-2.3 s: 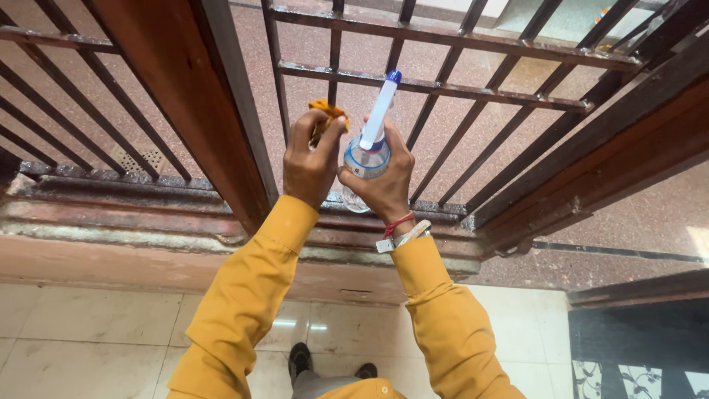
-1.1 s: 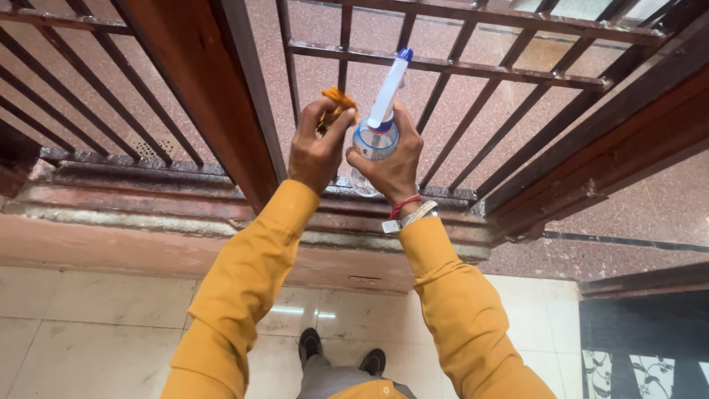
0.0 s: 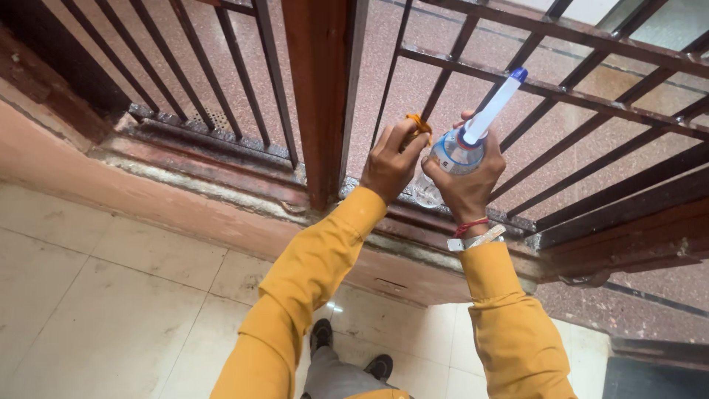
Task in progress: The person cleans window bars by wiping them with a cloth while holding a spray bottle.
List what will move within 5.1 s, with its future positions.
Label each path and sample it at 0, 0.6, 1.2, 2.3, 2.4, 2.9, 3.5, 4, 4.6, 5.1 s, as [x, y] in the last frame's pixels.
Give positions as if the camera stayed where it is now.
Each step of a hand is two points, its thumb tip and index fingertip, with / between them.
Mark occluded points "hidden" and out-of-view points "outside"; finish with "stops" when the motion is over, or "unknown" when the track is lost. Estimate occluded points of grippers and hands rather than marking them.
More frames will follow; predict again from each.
orange cloth: [417, 125] [417, 118] [412, 137] [422, 120] [417, 131] [424, 115] [426, 104] [413, 126] [415, 118] [425, 121]
left hand: [417, 144]/[427, 130] [417, 141]/[423, 129] [418, 146]/[423, 135] [426, 137]/[430, 124] [422, 142]/[426, 132] [426, 138]/[431, 121] [431, 128]/[428, 113] [425, 142]/[415, 126] [422, 135]/[420, 123] [424, 146]/[423, 136]

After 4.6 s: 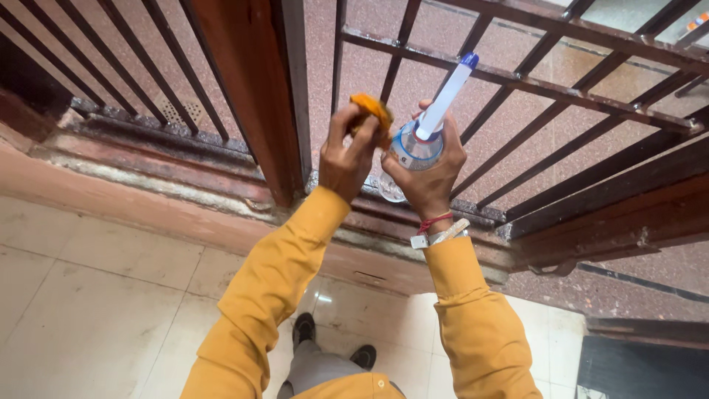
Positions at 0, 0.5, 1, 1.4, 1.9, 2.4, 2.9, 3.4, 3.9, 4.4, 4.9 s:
orange cloth: [371, 112] [383, 114] [382, 121] [377, 129] [370, 116] [373, 131] [368, 148] [366, 143] [367, 131] [358, 150] [369, 155]
left hand: [380, 130]/[376, 117] [385, 140]/[383, 130] [387, 144]/[380, 136] [378, 151]/[377, 141] [372, 138]/[363, 126] [371, 140]/[366, 121] [366, 147]/[364, 130] [362, 145]/[364, 126] [364, 144]/[362, 120] [365, 167]/[376, 149] [361, 181]/[371, 166]

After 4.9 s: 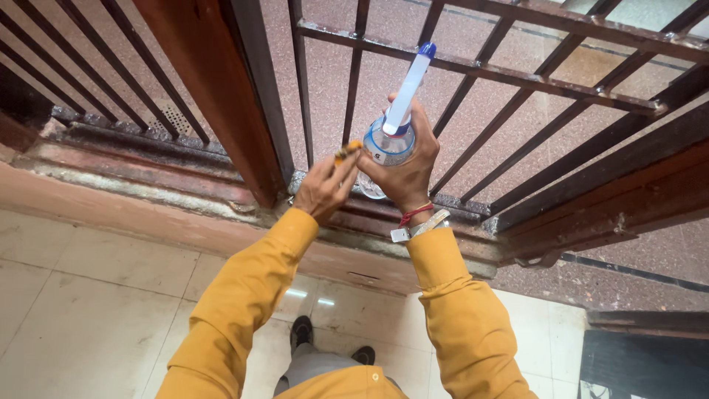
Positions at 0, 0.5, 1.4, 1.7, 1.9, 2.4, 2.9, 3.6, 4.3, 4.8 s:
orange cloth: [349, 151] [347, 158] [350, 164] [353, 144] [346, 162] [353, 150] [350, 141] [343, 167] [345, 148] [348, 155]
left hand: [343, 177]/[352, 162] [338, 184]/[349, 170] [345, 192]/[350, 180] [343, 176]/[356, 154] [339, 183]/[347, 165] [340, 176]/[349, 161] [337, 169]/[342, 155] [340, 184]/[356, 164] [340, 159]/[337, 131] [338, 164]/[338, 134]

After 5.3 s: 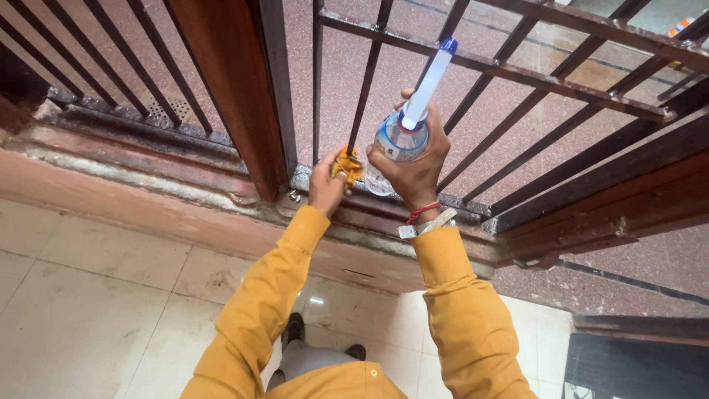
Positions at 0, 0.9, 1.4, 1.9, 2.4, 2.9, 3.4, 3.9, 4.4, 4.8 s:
orange cloth: [348, 167] [344, 159] [350, 141] [353, 140] [351, 149] [356, 154] [357, 122] [355, 134] [344, 124] [347, 168]
left hand: [345, 170]/[345, 138] [346, 167]/[347, 137] [348, 153]/[345, 118] [344, 154]/[345, 116] [343, 160]/[347, 126] [343, 164]/[345, 127] [345, 142]/[346, 96] [346, 156]/[342, 119] [356, 157]/[363, 132] [345, 189]/[358, 174]

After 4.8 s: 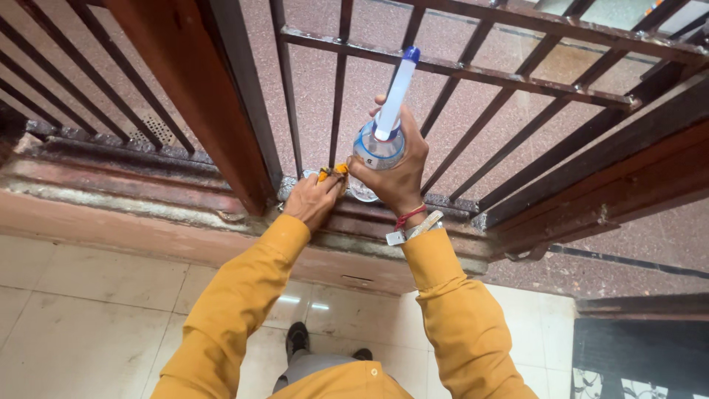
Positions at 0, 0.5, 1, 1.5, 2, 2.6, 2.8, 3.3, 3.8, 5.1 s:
clear spray bottle with white and blue nozzle: [380, 143] [414, 171] [424, 164] [418, 156] [414, 149] [415, 155] [411, 154] [419, 148] [418, 158] [421, 159]
orange cloth: [332, 172] [365, 125] [399, 95] [400, 105] [399, 103] [405, 109] [402, 111] [401, 111] [396, 116] [404, 116]
left hand: [332, 192]/[344, 177] [346, 146]/[358, 114] [399, 92]/[398, 81] [394, 120]/[404, 104] [387, 111]/[406, 88] [402, 117]/[411, 99] [399, 119]/[406, 95] [398, 130]/[409, 109] [394, 139]/[400, 119] [398, 138]/[405, 120]
right hand: [353, 155]/[379, 101] [382, 179]/[417, 132] [391, 168]/[449, 117] [389, 160]/[426, 126] [388, 153]/[427, 112] [386, 160]/[424, 116] [382, 154]/[422, 113] [390, 142]/[428, 115] [387, 156]/[424, 129] [391, 160]/[427, 126]

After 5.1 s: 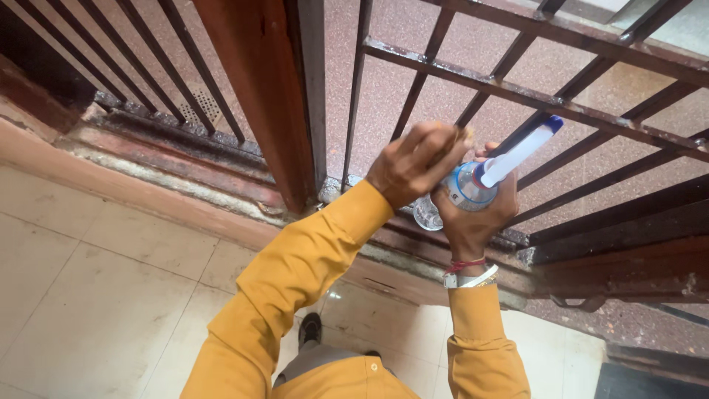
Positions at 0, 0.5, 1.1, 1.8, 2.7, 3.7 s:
orange cloth: [460, 136] [446, 151] [432, 164] [418, 177] [422, 170] [426, 148]
left hand: [449, 158]/[461, 141] [444, 160]/[452, 147] [418, 183]/[433, 174] [420, 184]/[432, 178] [414, 162]/[424, 147] [420, 149]/[432, 126]

